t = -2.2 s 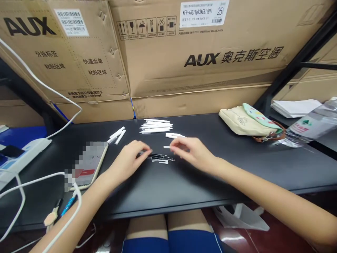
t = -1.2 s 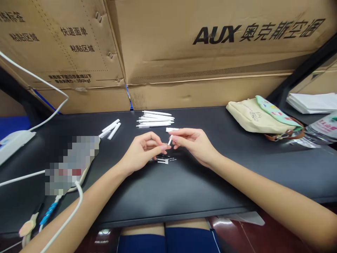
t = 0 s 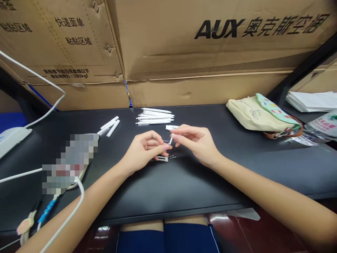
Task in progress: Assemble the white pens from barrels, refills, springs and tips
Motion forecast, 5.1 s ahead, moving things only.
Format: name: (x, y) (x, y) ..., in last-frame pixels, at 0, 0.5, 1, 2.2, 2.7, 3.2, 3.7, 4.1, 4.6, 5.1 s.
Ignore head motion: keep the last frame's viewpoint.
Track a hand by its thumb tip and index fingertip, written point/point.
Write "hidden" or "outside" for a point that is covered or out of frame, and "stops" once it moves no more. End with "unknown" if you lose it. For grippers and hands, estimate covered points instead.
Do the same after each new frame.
small white pen plunger: (171, 141) (169, 141) (169, 141) (169, 142) (169, 142) (169, 142) (168, 144) (170, 140) (173, 136) (179, 128)
white pen barrel: (113, 128) (113, 128) (113, 128) (113, 128) (113, 128) (113, 128) (113, 128) (115, 124) (128, 121) (172, 148)
left hand: (173, 147)/(162, 146) (172, 146)/(162, 144) (172, 147)/(162, 144) (171, 146)/(162, 142) (170, 147)/(162, 142) (170, 147)/(162, 142) (168, 141)/(157, 143) (120, 128)/(114, 124) (128, 124)/(126, 116) (174, 155)/(174, 155)
right hand: (173, 139)/(170, 134) (170, 142)/(168, 139) (171, 141)/(168, 140) (170, 142)/(170, 142) (170, 141)/(171, 143) (171, 141)/(170, 141) (170, 147)/(171, 142) (171, 140)/(172, 138) (174, 135)/(175, 133) (182, 126)/(181, 125)

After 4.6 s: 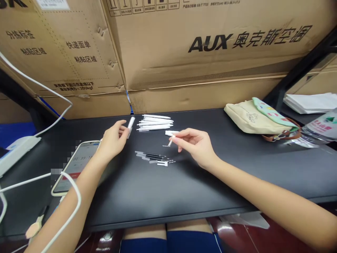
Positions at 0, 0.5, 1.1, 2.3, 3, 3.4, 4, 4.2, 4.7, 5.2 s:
small white pen plunger: (171, 141) (176, 134) (173, 137) hidden hidden hidden hidden hidden hidden hidden
white pen barrel: (130, 128) (171, 152) (170, 153) (165, 149) (171, 152) (165, 149) (138, 131) (149, 133) (141, 133) (143, 134)
left hand: (130, 130)/(128, 123) (173, 159)/(173, 160) (173, 158)/(173, 155) (169, 153)/(166, 133) (172, 157)/(169, 138) (169, 152)/(164, 134) (137, 129)/(135, 128) (153, 137)/(146, 126) (144, 132)/(140, 128) (146, 132)/(143, 130)
right hand: (172, 141)/(173, 139) (178, 133)/(178, 131) (175, 139)/(175, 139) (172, 143)/(167, 138) (171, 147)/(169, 148) (171, 158)/(171, 159) stops

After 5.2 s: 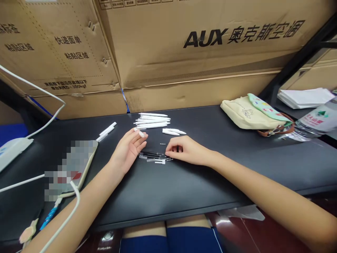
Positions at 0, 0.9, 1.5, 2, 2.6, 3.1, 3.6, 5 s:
white pen barrel: (140, 132) (160, 145) (160, 145) (165, 150) (139, 132) (153, 138) (153, 137) (147, 143)
black ink refill: (152, 154) (152, 154) (152, 154) (152, 154) (152, 154) (152, 154) (154, 155) (168, 123)
left hand: (142, 131)/(140, 128) (164, 145)/(159, 131) (164, 146)/(159, 131) (170, 152)/(166, 136) (139, 131)/(138, 129) (160, 140)/(151, 124) (158, 139)/(150, 122) (155, 135)/(156, 129)
right hand: (168, 154)/(169, 158) (167, 155)/(168, 158) (168, 155)/(168, 158) (168, 156)/(170, 159) (167, 154)/(168, 157) (165, 155)/(166, 157) (163, 152)/(164, 154) (183, 119)/(183, 119)

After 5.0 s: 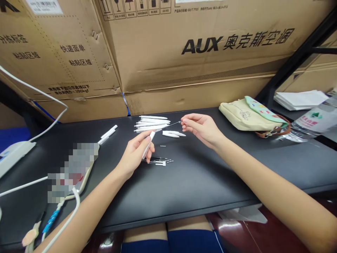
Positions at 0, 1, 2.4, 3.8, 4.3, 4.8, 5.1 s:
white pen barrel: (148, 145) (155, 162) (148, 159) (149, 159) (150, 159) (152, 161) (152, 161)
black ink refill: (168, 126) (171, 142) (161, 134) (162, 138) (163, 138) (167, 142) (167, 143)
left hand: (155, 137)/(156, 131) (168, 155)/(171, 152) (163, 147)/(161, 150) (163, 149)/(161, 152) (163, 147)/(161, 153) (165, 151)/(163, 158) (165, 151)/(163, 159)
right hand: (182, 121)/(182, 122) (177, 133)/(176, 134) (165, 150)/(159, 150) unknown

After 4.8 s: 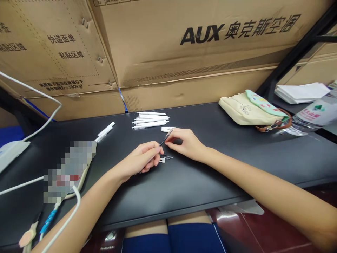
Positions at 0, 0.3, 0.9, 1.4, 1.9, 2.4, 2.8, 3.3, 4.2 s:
white pen barrel: (150, 158) (150, 158) hidden hidden (146, 152) (146, 151) (132, 145) (135, 149) (142, 159)
black ink refill: (165, 138) (166, 139) (167, 143) (165, 140) (159, 131) (156, 130) (130, 119) (137, 122) (161, 136)
small metal spring: (165, 143) (164, 146) (164, 149) (164, 148) (165, 143) (172, 130) hidden hidden (177, 136)
left hand: (164, 148)/(162, 155) (164, 148)/(162, 156) (163, 152)/(157, 165) (162, 149)/(161, 158) (158, 142)/(158, 150) (156, 140)/(156, 148) (135, 129)/(138, 132) (141, 132)/(144, 136) (158, 144)/(163, 143)
right hand: (168, 143)/(167, 146) (166, 146)/(166, 149) (166, 151)/(164, 155) (166, 149)/(166, 153) (168, 144)/(167, 147) (174, 132)/(173, 133) (171, 142)/(170, 143) (167, 154)/(168, 151) (185, 144)/(181, 144)

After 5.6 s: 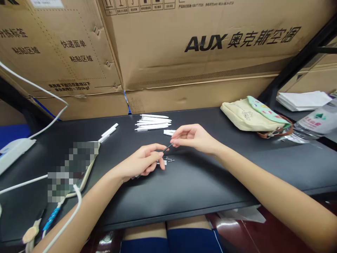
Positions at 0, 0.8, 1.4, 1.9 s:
white pen barrel: (147, 165) (144, 160) (144, 160) (150, 154)
black ink refill: (166, 148) (159, 135) (159, 135) (160, 138)
left hand: (166, 153)/(169, 152) (158, 144)/(159, 142) (157, 145)/(159, 143) (163, 145)/(161, 139)
right hand: (173, 144)/(172, 139) (175, 139)/(175, 140) (176, 140)/(176, 139) (167, 141)/(165, 143)

